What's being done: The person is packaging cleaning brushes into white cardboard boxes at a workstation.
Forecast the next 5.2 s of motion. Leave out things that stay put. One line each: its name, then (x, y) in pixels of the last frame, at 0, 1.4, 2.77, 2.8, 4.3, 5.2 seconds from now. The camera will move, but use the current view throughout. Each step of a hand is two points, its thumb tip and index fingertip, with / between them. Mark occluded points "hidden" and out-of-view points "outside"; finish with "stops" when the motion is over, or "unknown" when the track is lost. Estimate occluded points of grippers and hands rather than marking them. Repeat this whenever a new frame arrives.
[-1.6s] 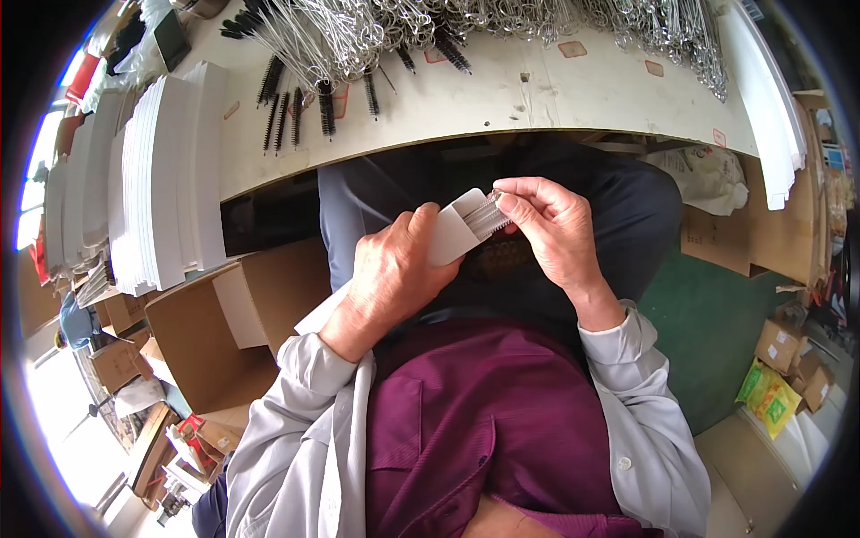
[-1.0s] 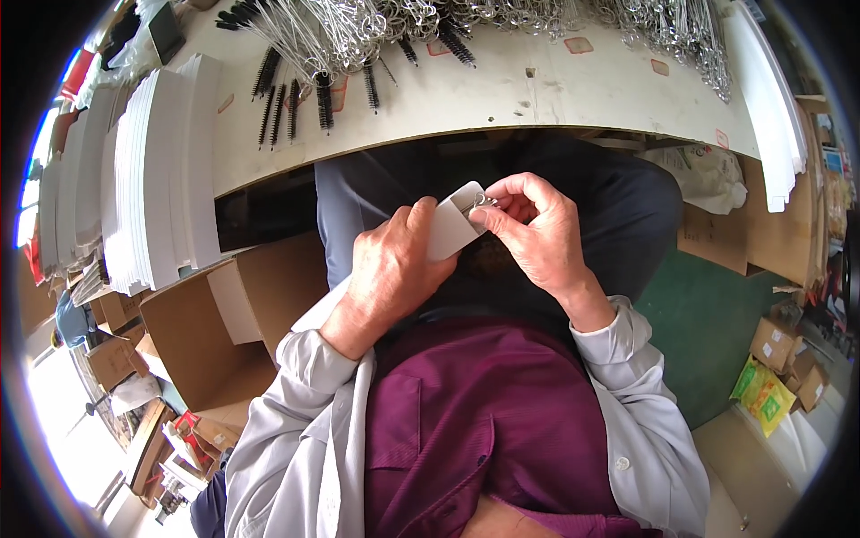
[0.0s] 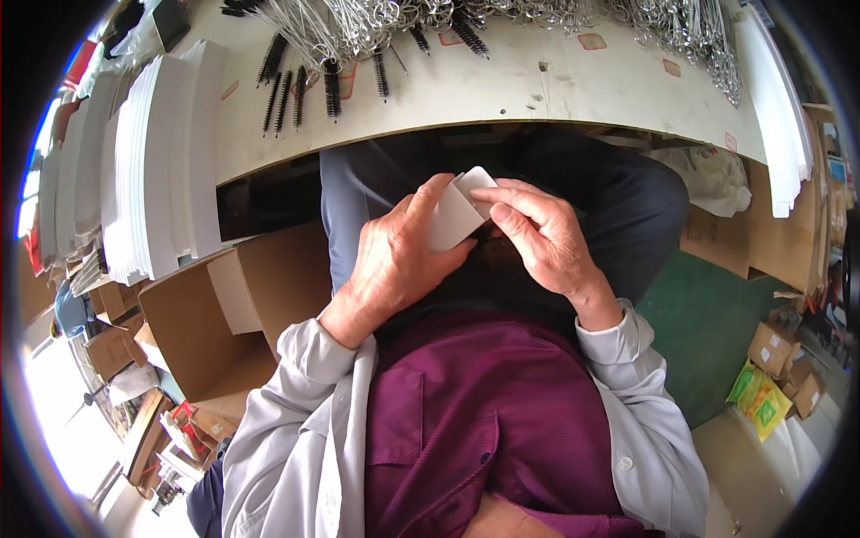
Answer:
long white cardboard box: (443, 226) (450, 228) (439, 227) (439, 227) (177, 199) (114, 214)
left hand: (463, 243)/(449, 176) (467, 237)/(448, 192) (463, 243)/(442, 194) (466, 243)/(444, 194) (207, 214)/(195, 200) (108, 198)/(98, 195)
right hand: (490, 209)/(476, 195) (467, 204)/(463, 196) (463, 220)/(462, 192) (462, 222)/(460, 192) (500, 97)/(499, 87) (508, 89)/(505, 82)

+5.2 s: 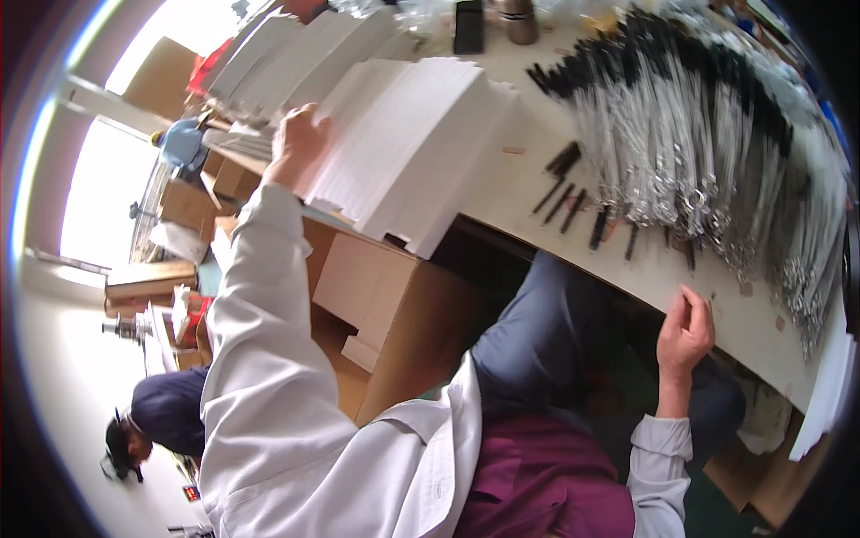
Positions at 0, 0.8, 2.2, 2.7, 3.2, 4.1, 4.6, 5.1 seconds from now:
long white cardboard box: (317, 134) hidden (403, 147) stops
long white cardboard box: hidden hidden (630, 296) (602, 286) (585, 287) (586, 285) (617, 292) (636, 281)
left hand: (322, 118)/(312, 105) (561, 197)/(563, 186) (664, 376)/(711, 345) (646, 329)/(686, 295) (639, 325)/(673, 299) (644, 335)/(675, 304) (630, 328)/(663, 289) (638, 316)/(664, 270)
right hand: (681, 291)/(682, 286) (798, 407)/(818, 405) (707, 388)/(738, 352) (694, 360)/(723, 334) (677, 345)/(693, 331) (668, 355)/(699, 319) (679, 354)/(703, 317) (690, 339)/(709, 298)

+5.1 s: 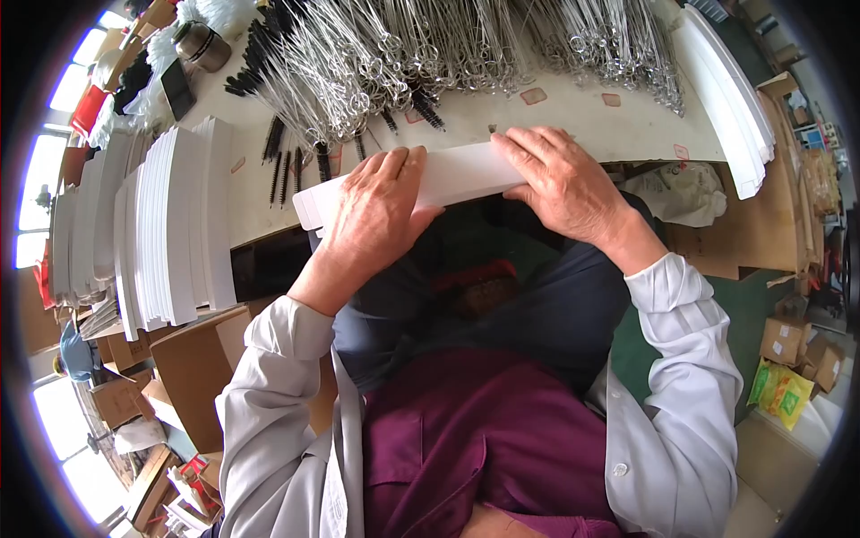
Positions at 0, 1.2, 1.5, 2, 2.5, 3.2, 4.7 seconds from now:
long white cardboard box: (433, 176) (454, 170) (448, 171) (411, 230) (410, 256) (415, 264) (430, 282)
left hand: (435, 208)/(424, 149) (361, 221)/(367, 173) (345, 223)/(353, 176) (404, 245)/(405, 196) (439, 269)/(430, 217) (433, 283)/(410, 232) (450, 291)/(441, 254)
right hand: (515, 187)/(496, 137) (542, 171)/(537, 125) (540, 172)/(538, 123) (520, 200)/(497, 176) (475, 235)/(459, 206) (477, 251)/(487, 219) (456, 268)/(457, 258)

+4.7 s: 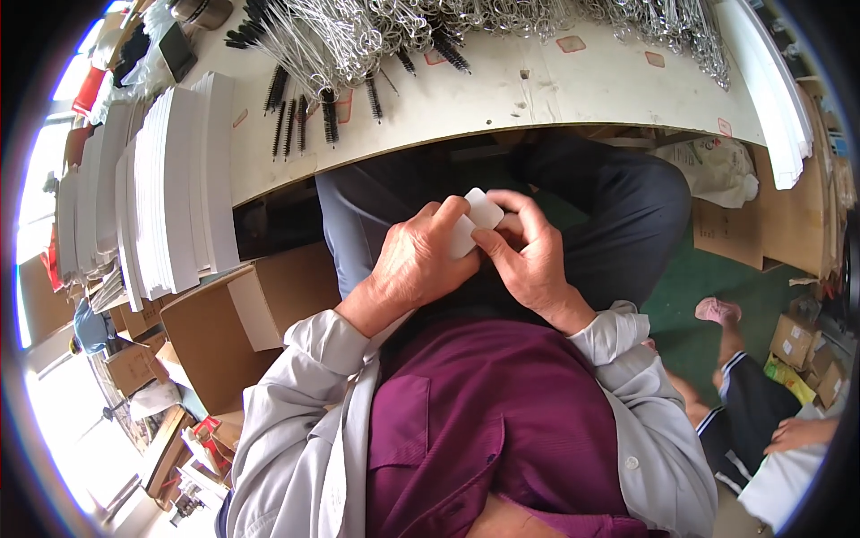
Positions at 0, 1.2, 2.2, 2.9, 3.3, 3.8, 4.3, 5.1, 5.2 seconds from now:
long white cardboard box: (450, 239) (460, 248) (459, 250) (450, 234) (284, 211) (248, 142) stops
left hand: (471, 251)/(463, 210) (478, 255)/(452, 207) (472, 261)/(452, 216) (466, 252)/(439, 204) (303, 166)/(267, 164) (306, 100)/(295, 105) (303, 99)/(297, 102) (327, 102)/(322, 108) (313, 85)/(322, 103)
right hand: (479, 226)/(481, 215) (468, 229)/(468, 223) (472, 238)/(471, 224) (468, 221)/(466, 188) (505, 125)/(508, 109) (526, 103)/(527, 95) (455, 115)/(456, 106) (339, 54)/(338, 52) (338, 70)/(335, 68)

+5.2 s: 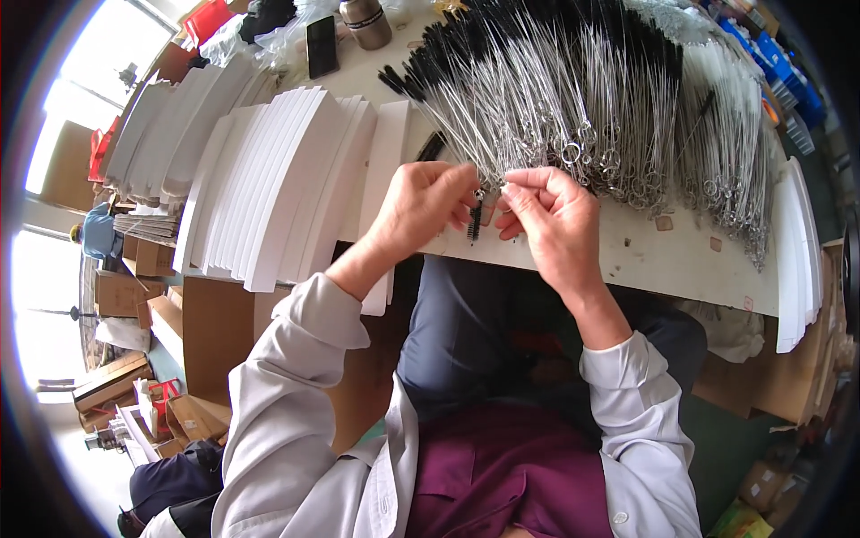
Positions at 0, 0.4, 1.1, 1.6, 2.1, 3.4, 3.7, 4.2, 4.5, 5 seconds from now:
bunch of black-bristled wire brushes: (441, 137) (435, 145) (672, 214) (735, 274) (737, 265) (737, 186) (735, 185) (733, 198) (680, 243) (627, 286)
bunch of white-bristled wire brushes: hidden hidden hidden hidden (724, 162) (789, 132) (795, 106) (767, 243) (694, 261) (621, 278)
left hand: (476, 178)/(470, 194) (452, 173)/(469, 187) (590, 321)/(592, 327) (700, 246)/(692, 242) (721, 216)/(709, 209) (775, 117)/(771, 120) unknown
right hand: (511, 184)/(505, 178) (491, 217)/(489, 220) (678, 220)/(654, 201) (743, 264)/(731, 254) (736, 262)/(722, 254) (749, 162)/(738, 160) (747, 164)/(734, 157) (743, 175)/(725, 180) (686, 240)/(661, 254) (631, 289)/(604, 296)

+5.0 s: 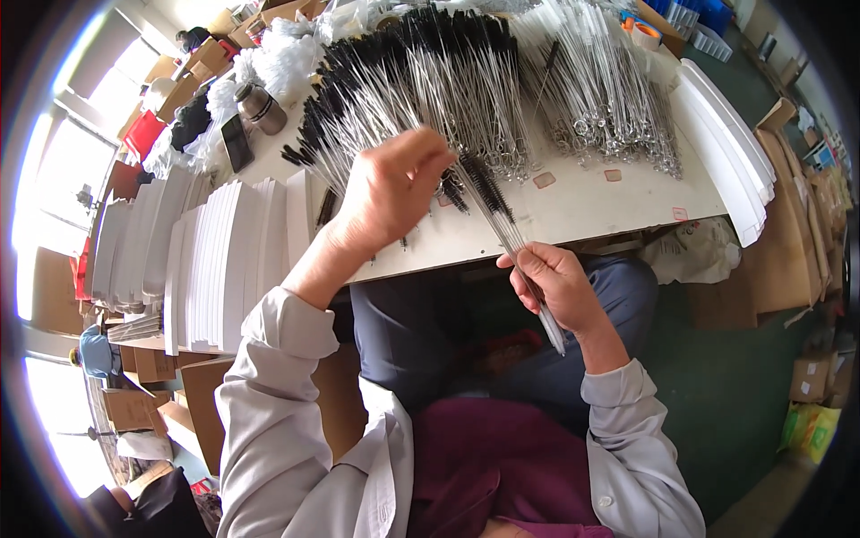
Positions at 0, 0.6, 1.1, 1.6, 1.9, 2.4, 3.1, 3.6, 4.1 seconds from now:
long white cardboard box: (298, 226) (298, 226) (291, 265) (253, 260) (258, 266) (296, 269) (392, 312) (398, 348) (413, 351)
bunch of black-bristled wire brushes: (517, 249) (498, 273) (480, 288) (445, 330) (443, 334) (440, 322) (509, 318) (499, 320) (488, 318)
bunch of white-bristled wire brushes: (508, 245) (494, 271) (478, 288) (443, 331) (441, 334) (438, 323) (509, 320) (503, 322) (489, 320)
left hand: (444, 161)/(441, 162) (338, 244)/(302, 244) (313, 278)/(306, 286) (305, 253)/(310, 233) (310, 244)/(314, 222) (357, 260)/(375, 250) (460, 358)/(457, 308) (445, 346)/(441, 319) (463, 351)/(455, 321)
right hand: (520, 251)/(500, 267) (504, 279)/(491, 285) (486, 297)/(478, 305) (457, 338)/(456, 352) (455, 344)/(455, 356) (451, 327)/(452, 344) (496, 313)/(491, 315) (505, 289)/(524, 277) (486, 289)/(494, 293)

